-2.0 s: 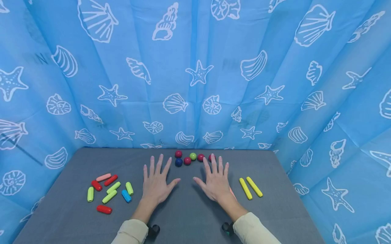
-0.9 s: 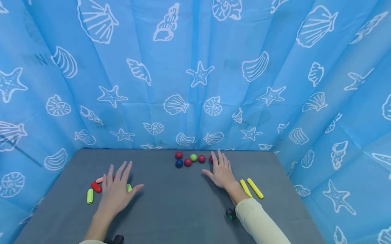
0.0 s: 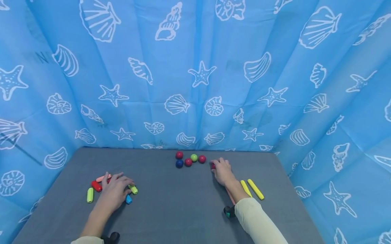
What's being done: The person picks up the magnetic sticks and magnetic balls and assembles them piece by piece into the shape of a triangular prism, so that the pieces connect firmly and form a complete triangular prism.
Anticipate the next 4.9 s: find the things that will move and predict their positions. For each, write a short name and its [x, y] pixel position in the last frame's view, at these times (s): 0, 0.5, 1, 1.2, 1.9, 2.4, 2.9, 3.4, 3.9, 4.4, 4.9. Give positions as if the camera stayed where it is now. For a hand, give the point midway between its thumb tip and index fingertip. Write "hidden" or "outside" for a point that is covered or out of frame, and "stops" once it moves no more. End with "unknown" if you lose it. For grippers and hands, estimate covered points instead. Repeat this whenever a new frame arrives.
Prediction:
short lime green magnetic stick: [133, 188] [146, 184] [171, 192] [179, 192] [188, 190] stops
red magnetic ball: [213, 165] [206, 179] [197, 189] [196, 191] [200, 189] stops
dark blue magnetic ball: [179, 163] [179, 163] [179, 163] [179, 163] [179, 163] [180, 162] [173, 178] [177, 190] stops
short blue magnetic stick: [128, 199] [128, 199] [128, 199] [128, 199] [128, 199] [128, 199] [128, 199] [128, 199] [132, 197] [136, 195] [169, 174]
left hand: [137, 190] [149, 186] [175, 194] [183, 194] [181, 171] [185, 162] [180, 179] [184, 192] [157, 189] [143, 196] [174, 175]
right hand: [215, 167] [207, 180] [198, 189] [196, 191] [200, 190] stops

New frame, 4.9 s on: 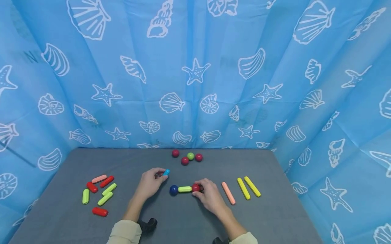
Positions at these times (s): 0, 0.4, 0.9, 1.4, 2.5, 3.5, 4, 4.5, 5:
short lime green magnetic stick: [185, 189] [185, 189] [185, 189] [185, 189] [179, 193] [179, 183] stops
red magnetic ball: [195, 188] [196, 188] [195, 189] [193, 192] [186, 202] [174, 194] stops
dark blue magnetic ball: [173, 190] [173, 190] [173, 189] [171, 189] [171, 184] [182, 174] stops
short blue magnetic stick: [166, 174] [177, 174] [177, 181] [177, 181] [183, 182] [189, 181] stops
red magnetic ball: [199, 157] [199, 157] [199, 157] [199, 157] [194, 180] [196, 189] stops
short lime green magnetic stick: [105, 199] [105, 199] [105, 199] hidden hidden hidden [110, 195] [172, 186] [186, 191]
left hand: [170, 174] [181, 175] [181, 185] [178, 188] [177, 183] [119, 189] [115, 195] [177, 186] [191, 192]
right hand: [197, 189] [197, 189] [196, 190] [200, 158] [193, 181] [198, 189] stops

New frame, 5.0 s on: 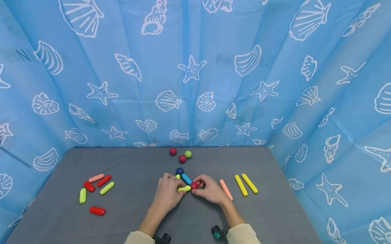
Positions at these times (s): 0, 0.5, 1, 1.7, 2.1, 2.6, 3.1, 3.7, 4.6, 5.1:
short lime green magnetic stick: [107, 188] [107, 188] [107, 188] [107, 188] [107, 188] [113, 186] [146, 177] [171, 186] stops
left hand: [189, 190] [176, 194] [177, 193] [160, 157] [125, 178] [118, 186] [152, 179] [177, 186] [175, 151] [180, 152]

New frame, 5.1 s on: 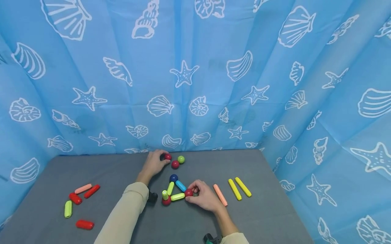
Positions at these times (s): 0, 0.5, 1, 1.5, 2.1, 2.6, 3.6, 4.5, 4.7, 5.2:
short lime green magnetic stick: [170, 188] [170, 188] [170, 188] [171, 189] [177, 189] [179, 190] stops
red magnetic ball: [166, 201] [166, 201] [166, 201] [164, 200] [166, 194] [168, 190] stops
dark blue magnetic ball: [173, 178] [173, 178] [173, 178] [177, 180] [187, 183] [190, 189] stops
short blue magnetic stick: [181, 186] [181, 186] [181, 186] [182, 190] [185, 196] [183, 201] [186, 199] stops
red magnetic ball: [189, 193] [189, 194] [189, 194] [187, 201] [184, 208] [176, 211] [179, 212] stops
short lime green magnetic stick: [165, 195] [165, 195] [165, 195] [163, 194] [166, 187] [169, 183] stops
red magnetic ball: [167, 157] [157, 164] [164, 189] [161, 186] [166, 179] [169, 175] stops
short red magnetic stick: [85, 224] [85, 224] [85, 224] [85, 224] [86, 223] [137, 194] [180, 206] stops
red magnetic ball: [175, 165] [175, 165] [175, 165] [175, 165] [175, 165] [175, 165] [175, 165] [173, 163] [156, 154] [179, 193]
left hand: [172, 157] [163, 164] [169, 188] [107, 203] [94, 221] [145, 196] [174, 203] [177, 161] [164, 155] [184, 192]
right hand: [190, 194] [191, 194] [191, 194] [188, 184] [188, 183] [189, 189] [192, 186] stops

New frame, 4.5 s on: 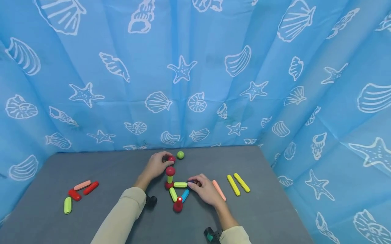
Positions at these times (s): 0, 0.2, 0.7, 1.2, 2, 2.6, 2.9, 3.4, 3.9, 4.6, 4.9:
dark blue magnetic ball: [192, 182] [192, 182] [192, 183] [192, 183] [191, 185] [190, 184] [189, 182] [182, 171] stops
short blue magnetic stick: [185, 195] [185, 195] [185, 195] [185, 195] [185, 195] [186, 193] [187, 189] [187, 179] stops
red magnetic ball: [177, 208] [177, 208] [177, 208] [177, 208] [178, 207] [182, 206] [185, 206] [194, 189] stops
short lime green magnetic stick: [173, 195] [173, 195] [173, 195] [173, 195] [173, 195] [173, 193] [175, 197] [182, 189] stops
red magnetic ball: [170, 171] [170, 171] [170, 171] [170, 171] [170, 171] [169, 171] [167, 176] [171, 178] stops
short red magnetic stick: [179, 202] [179, 202] [179, 202] [179, 202] hidden hidden hidden [194, 185] hidden hidden hidden
red magnetic ball: [172, 159] [155, 151] [178, 190] [180, 195] [174, 198] [179, 196] [184, 197] [195, 179] stops
long pink magnetic stick: [219, 190] [219, 190] [219, 190] [219, 190] [219, 190] [216, 184] [214, 185] [194, 162] [183, 180] [184, 184] [184, 184]
left hand: [175, 158] [163, 152] [183, 188] [186, 196] [184, 205] [173, 184] [174, 189] [178, 189] stops
right hand: [191, 183] [192, 183] [192, 182] [192, 183] [192, 182] [218, 184] [218, 184] [197, 161] [185, 180] [193, 182] [192, 187]

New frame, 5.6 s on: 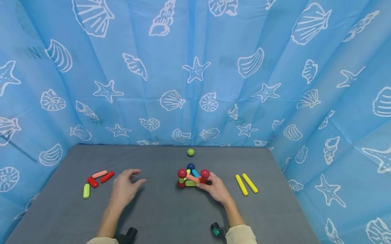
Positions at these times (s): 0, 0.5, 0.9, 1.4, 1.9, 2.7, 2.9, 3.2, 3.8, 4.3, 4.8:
short lime green magnetic stick: [188, 172] [188, 172] [188, 172] hidden hidden [196, 180] [198, 182] [197, 185] stops
red magnetic ball: [181, 185] [181, 185] [181, 185] hidden hidden hidden hidden [199, 178] [205, 178] stops
dark blue magnetic ball: [191, 167] [191, 167] [191, 167] [191, 167] [191, 167] [204, 182] [207, 186] [195, 198] [193, 195] stops
short blue magnetic stick: [195, 174] [195, 174] [195, 174] [195, 174] [197, 178] [201, 185] [197, 192] [187, 189] [189, 184] stops
red magnetic ball: [203, 182] [203, 182] [203, 182] hidden hidden [193, 198] [188, 192] [180, 181] [184, 176] stops
short lime green magnetic stick: [191, 184] [191, 184] [191, 184] [191, 184] [191, 184] [190, 181] [190, 180] [190, 179] [195, 176] stops
short lime green magnetic stick: [181, 180] [181, 180] [181, 180] hidden hidden hidden hidden [200, 173] [206, 173] stops
red magnetic ball: [182, 174] [182, 174] [182, 174] [182, 174] [182, 174] [185, 168] [191, 165] [201, 165] [208, 167] stops
short red magnetic stick: [203, 179] [203, 180] [203, 179] [204, 179] [204, 179] [189, 178] [186, 178] [180, 178] [185, 171] stops
red magnetic ball: [205, 174] [205, 174] [205, 174] [205, 174] [205, 174] [194, 189] [190, 188] [180, 172] [185, 164] stops
short red magnetic stick: [108, 177] [109, 177] [169, 162] [193, 170] [193, 173] [190, 178] [190, 175] [191, 169] [197, 165] stops
short pink magnetic stick: [100, 174] [100, 174] [100, 174] [100, 174] [100, 174] [100, 174] [100, 174] [100, 174] [100, 174] [106, 174] [161, 170]
left hand: [146, 176] [115, 177] [172, 164] [198, 172] [195, 173] [193, 186] [191, 185] [184, 181] [147, 175] [112, 173] [165, 171]
right hand: [201, 183] [201, 183] [201, 182] [201, 181] [201, 182] [203, 182] [204, 186] [204, 181] [208, 177] stops

